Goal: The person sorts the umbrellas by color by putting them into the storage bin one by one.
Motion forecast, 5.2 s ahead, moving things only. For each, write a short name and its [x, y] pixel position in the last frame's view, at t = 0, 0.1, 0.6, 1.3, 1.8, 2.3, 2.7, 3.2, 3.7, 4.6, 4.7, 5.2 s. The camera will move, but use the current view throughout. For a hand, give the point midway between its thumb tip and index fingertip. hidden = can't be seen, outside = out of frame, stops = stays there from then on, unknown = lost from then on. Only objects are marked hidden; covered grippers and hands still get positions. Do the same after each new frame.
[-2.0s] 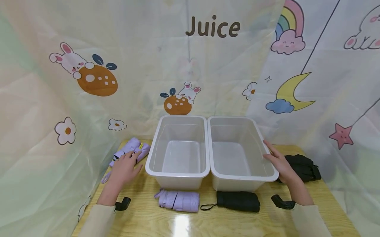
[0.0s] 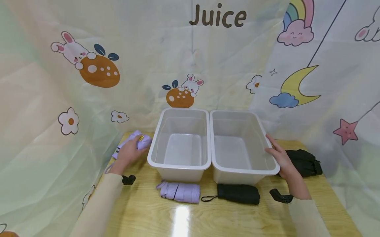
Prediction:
purple folded umbrella with yellow tag: [138, 147] [136, 144] [139, 121] [184, 115] [188, 124] [188, 131] [188, 135] stops
left hand: [144, 142] [143, 140] [149, 119] [191, 117] [196, 126] [196, 132] [196, 137] [196, 136] [180, 115] [131, 137] [132, 139] [137, 140]

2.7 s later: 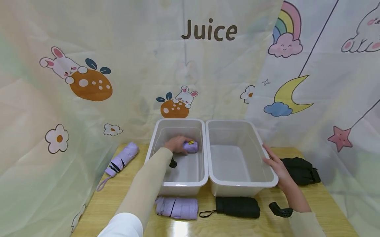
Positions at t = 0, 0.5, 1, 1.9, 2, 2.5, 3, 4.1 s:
purple folded umbrella with black stripes: [122, 159] [122, 159] [122, 159] [122, 159] [121, 160] [125, 156] [125, 156] [134, 137]
left hand: [192, 148] [191, 148] [175, 126] [125, 151] [126, 152] [131, 153] [131, 152] [145, 133]

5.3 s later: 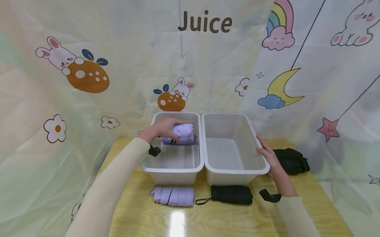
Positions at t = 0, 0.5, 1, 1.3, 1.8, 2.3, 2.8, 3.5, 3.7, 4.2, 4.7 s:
purple folded umbrella with black stripes: [176, 131] [181, 139] [182, 141] [182, 143] [181, 146] [180, 146] [178, 148] stops
left hand: [186, 132] [189, 141] [188, 143] [189, 145] [188, 148] [188, 149] [185, 136] [167, 138] [169, 152] [188, 204] [185, 201]

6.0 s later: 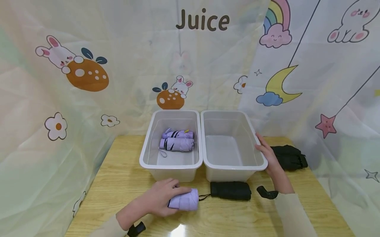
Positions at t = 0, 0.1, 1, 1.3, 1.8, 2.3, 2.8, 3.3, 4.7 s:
purple folded umbrella with thin stripe: [178, 199] [178, 201] [172, 138] [174, 129] [178, 125] [180, 130] [180, 134] stops
left hand: [186, 202] [186, 203] [179, 140] [181, 130] [186, 125] [187, 131] [187, 135] [186, 136] [171, 115]

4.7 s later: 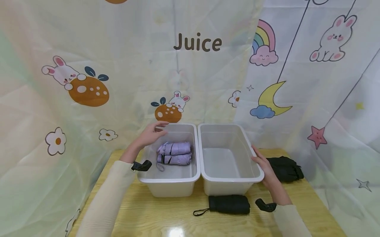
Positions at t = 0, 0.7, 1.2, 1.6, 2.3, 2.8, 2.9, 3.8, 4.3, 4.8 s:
black folded umbrella: [283, 173] [283, 173] [283, 173] [283, 173] [283, 173] [283, 173] [281, 173] [277, 181] [275, 180] [285, 157]
left hand: [169, 129] [147, 142] stops
right hand: [255, 151] [254, 150] [254, 150] [254, 151] [277, 155] [278, 168] [278, 172] [269, 178] [267, 176] [281, 154]

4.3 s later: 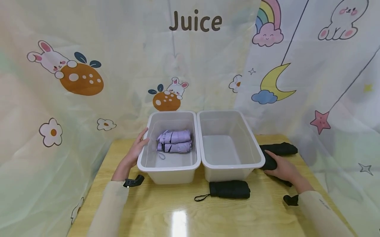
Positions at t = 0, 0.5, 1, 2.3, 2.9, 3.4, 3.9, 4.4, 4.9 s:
black folded umbrella: [275, 166] [287, 143] [258, 113] [217, 127] [217, 133] [217, 137] stops
right hand: [268, 162] [283, 139] [253, 113] [213, 128] [211, 135] [212, 139] [213, 135] [237, 115] [271, 132]

